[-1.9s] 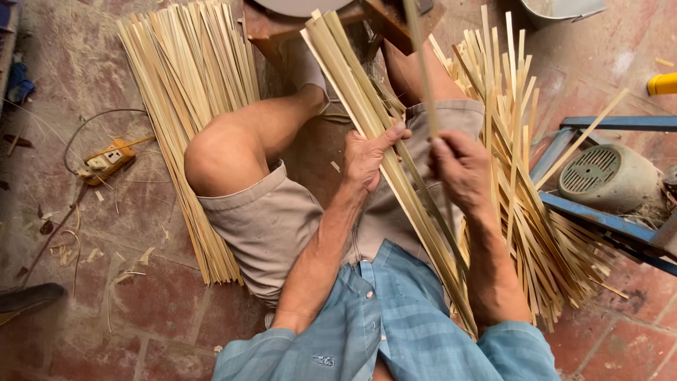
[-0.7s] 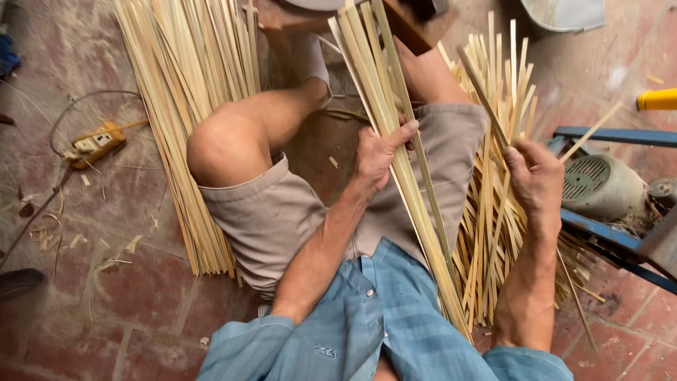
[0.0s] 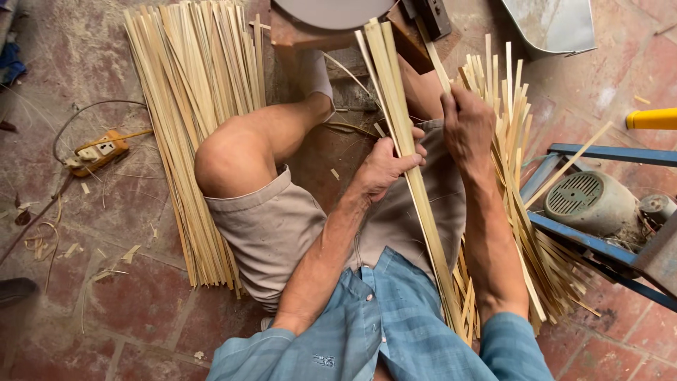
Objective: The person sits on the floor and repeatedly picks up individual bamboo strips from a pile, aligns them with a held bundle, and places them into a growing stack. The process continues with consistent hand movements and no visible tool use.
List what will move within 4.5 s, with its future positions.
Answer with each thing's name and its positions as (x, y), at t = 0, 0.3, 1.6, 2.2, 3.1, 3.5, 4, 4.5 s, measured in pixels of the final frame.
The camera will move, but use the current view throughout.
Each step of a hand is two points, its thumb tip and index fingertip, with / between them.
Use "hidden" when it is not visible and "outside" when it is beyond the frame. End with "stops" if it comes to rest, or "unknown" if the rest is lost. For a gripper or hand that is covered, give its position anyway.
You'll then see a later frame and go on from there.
single bamboo strip: (478, 153) (468, 139) hidden hidden hidden hidden hidden hidden
single bamboo strip: hidden hidden (466, 145) (515, 204) hidden hidden hidden hidden
single bamboo strip: hidden hidden hidden (413, 150) (480, 161) (461, 137) hidden hidden
single bamboo strip: hidden hidden hidden hidden hidden hidden (423, 169) (497, 205)
left hand: (420, 159)/(418, 139) (421, 151)/(416, 146) (410, 141)/(409, 133) (410, 140)/(410, 137) (412, 141)/(414, 136) (413, 141)/(413, 131) (415, 139)/(412, 134) (408, 134)/(411, 129)
right hand: (444, 95)/(448, 98) (428, 67)/(434, 78) (433, 85)/(430, 94) (497, 159)/(491, 155) (435, 77)/(446, 75) (423, 51)/(434, 46) (431, 173)/(439, 157) (456, 127)/(459, 122)

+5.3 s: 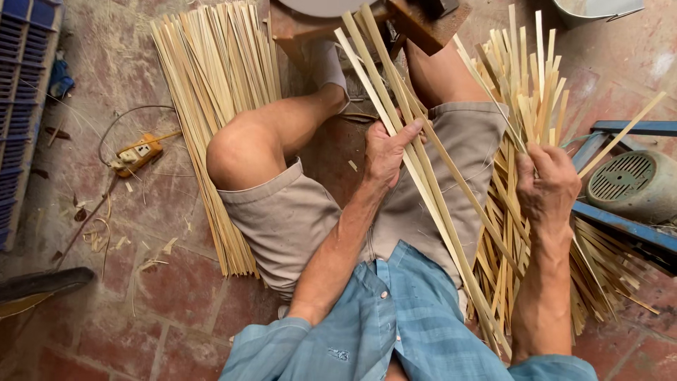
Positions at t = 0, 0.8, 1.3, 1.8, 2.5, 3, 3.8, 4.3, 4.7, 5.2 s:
single bamboo strip: hidden (486, 145) (496, 155) (493, 140) hidden hidden hidden hidden hidden hidden
single bamboo strip: hidden hidden hidden hidden (502, 191) (488, 134) hidden hidden hidden hidden
single bamboo strip: hidden hidden hidden hidden hidden hidden (488, 181) (481, 132) (514, 160) hidden
single bamboo strip: hidden hidden hidden hidden hidden hidden (423, 176) (437, 168) (439, 170) (482, 160)
left hand: (417, 123)/(419, 117) (419, 124)/(420, 117) (419, 126)/(422, 117) (424, 126)/(425, 117) (416, 122)/(423, 122) (426, 131)/(425, 129) (422, 125)/(428, 128) (431, 133)/(431, 128) (429, 131)/(430, 129) (438, 139)/(439, 130)
right hand: (519, 146)/(526, 141) (477, 128)/(477, 132) (451, 66)/(455, 69) (452, 65)/(463, 83) (472, 138)/(478, 126) (439, 48)/(446, 61) (468, 146)/(472, 132) (443, 53)/(451, 61) (495, 125)/(500, 119) (471, 135)/(469, 127)

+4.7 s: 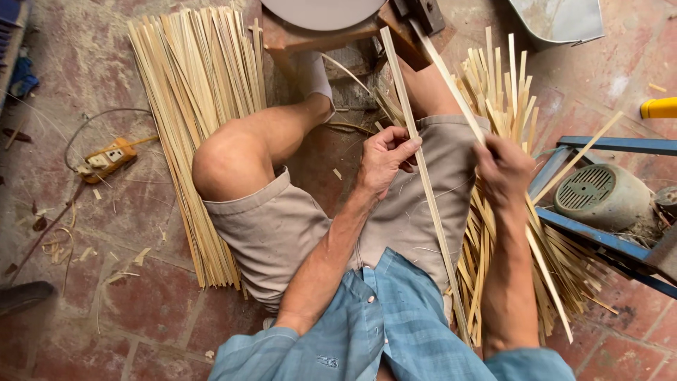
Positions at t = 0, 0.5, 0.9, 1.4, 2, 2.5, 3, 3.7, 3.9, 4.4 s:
thick bundle of bamboo strips: hidden hidden hidden hidden (193, 177) (160, 217) (123, 198) (262, 65) (310, 138) (370, 152)
single bamboo strip: (425, 178) (465, 168) (460, 113) (443, 63) hidden hidden hidden hidden hidden hidden
left hand: (416, 140)/(416, 138) (425, 148)/(425, 139) (431, 152)/(434, 143) (158, 218)/(172, 187) (201, 177)/(183, 181) (174, 219)/(164, 207) (132, 233)/(101, 187) (319, 159)/(316, 116) (287, 107)/(277, 68) (363, 106)/(363, 95)
right hand: (478, 136)/(483, 130) (455, 145)/(453, 137) (438, 59)/(437, 59) (445, 64)/(445, 64) (501, 177)/(505, 171) (554, 151)/(542, 137) (150, 298)/(109, 192) (312, 153)/(312, 142) (330, 202)/(339, 141) (404, 200)/(410, 165)

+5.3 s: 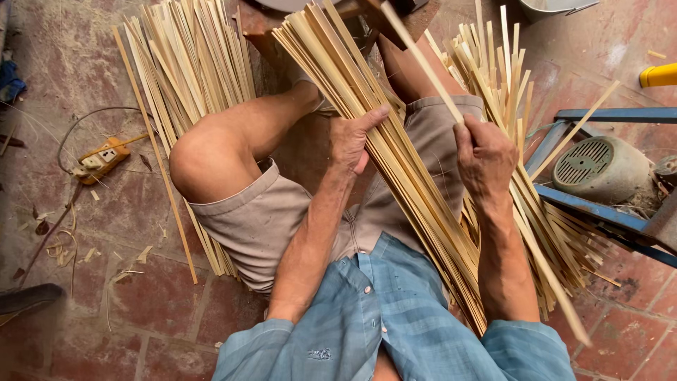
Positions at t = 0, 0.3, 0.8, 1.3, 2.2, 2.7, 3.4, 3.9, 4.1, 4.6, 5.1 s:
thick bundle of bamboo strips: (397, 159) (391, 162) (395, 162) (394, 162) (397, 167) (396, 167) (397, 172) (400, 171) stops
single bamboo strip: (488, 169) (465, 138) (482, 165) hidden hidden hidden hidden hidden hidden hidden hidden
single bamboo strip: hidden hidden (406, 143) (445, 144) (489, 169) hidden hidden hidden hidden hidden hidden
single bamboo strip: hidden hidden hidden hidden hidden (455, 160) (470, 143) hidden hidden hidden hidden
single bamboo strip: hidden hidden hidden hidden hidden hidden (412, 147) (438, 144) (473, 171) (453, 119) hidden
left hand: (384, 112)/(379, 102) (388, 115)/(381, 103) (389, 109)/(382, 99) (395, 115)/(391, 108) (396, 119)/(392, 109) (398, 118)/(391, 110) (398, 119)/(391, 108) (399, 118)/(394, 109) (398, 122)/(397, 113) (401, 125)/(402, 115) (402, 120)/(397, 111)
right hand: (459, 130)/(463, 126) (423, 66)/(428, 76) (457, 106)/(457, 106) (439, 135)/(434, 137) (473, 122)/(470, 120) (442, 139)/(438, 138) (437, 78)/(434, 86) (437, 144)/(432, 144) (457, 125)/(454, 131) (414, 39)/(413, 54) (455, 139)/(463, 122)

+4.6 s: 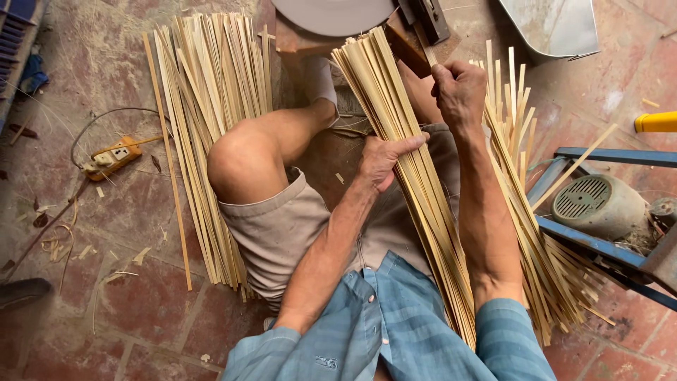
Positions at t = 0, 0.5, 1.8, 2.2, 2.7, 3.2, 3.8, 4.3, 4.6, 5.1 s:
single bamboo strip: hidden hidden hidden (476, 182) (463, 136) hidden hidden hidden hidden hidden
single bamboo strip: hidden hidden hidden hidden hidden (433, 158) (469, 150) (500, 178) hidden hidden
single bamboo strip: hidden hidden hidden hidden hidden hidden (421, 161) (425, 162) (431, 169) (475, 152)
right hand: (435, 61)/(432, 74) (468, 157)/(476, 141) (495, 161)/(504, 149) (464, 154)/(458, 154) (431, 65)/(427, 72) (470, 164)/(474, 149) (443, 88)/(434, 86) (478, 127)/(472, 125) (437, 173)/(440, 163) (448, 90)/(440, 89)

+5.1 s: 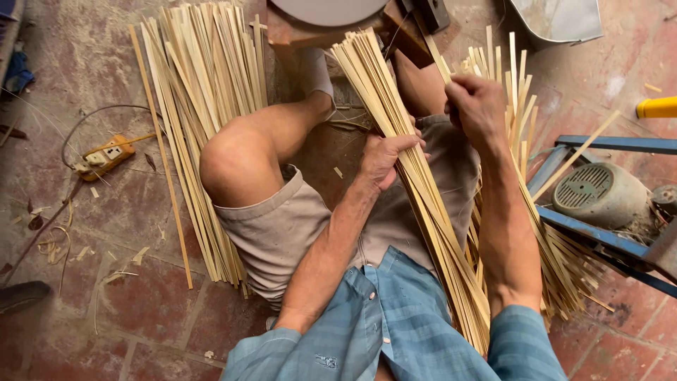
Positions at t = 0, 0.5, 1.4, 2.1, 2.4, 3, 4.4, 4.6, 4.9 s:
single bamboo strip: (478, 148) (500, 159) hidden hidden hidden hidden hidden hidden hidden
single bamboo strip: hidden (427, 153) (472, 137) hidden hidden hidden hidden hidden hidden
single bamboo strip: hidden hidden hidden (441, 173) (480, 178) (468, 130) hidden hidden hidden
single bamboo strip: hidden hidden hidden hidden hidden (430, 154) (486, 141) (530, 185) hidden
right hand: (449, 85)/(440, 83) (480, 122)/(473, 115) (445, 73)/(437, 62) (461, 167)/(463, 153) (468, 149)/(463, 143) (442, 64)/(434, 70) (456, 80)/(449, 86) (513, 155)/(518, 149) (444, 154)/(444, 153)

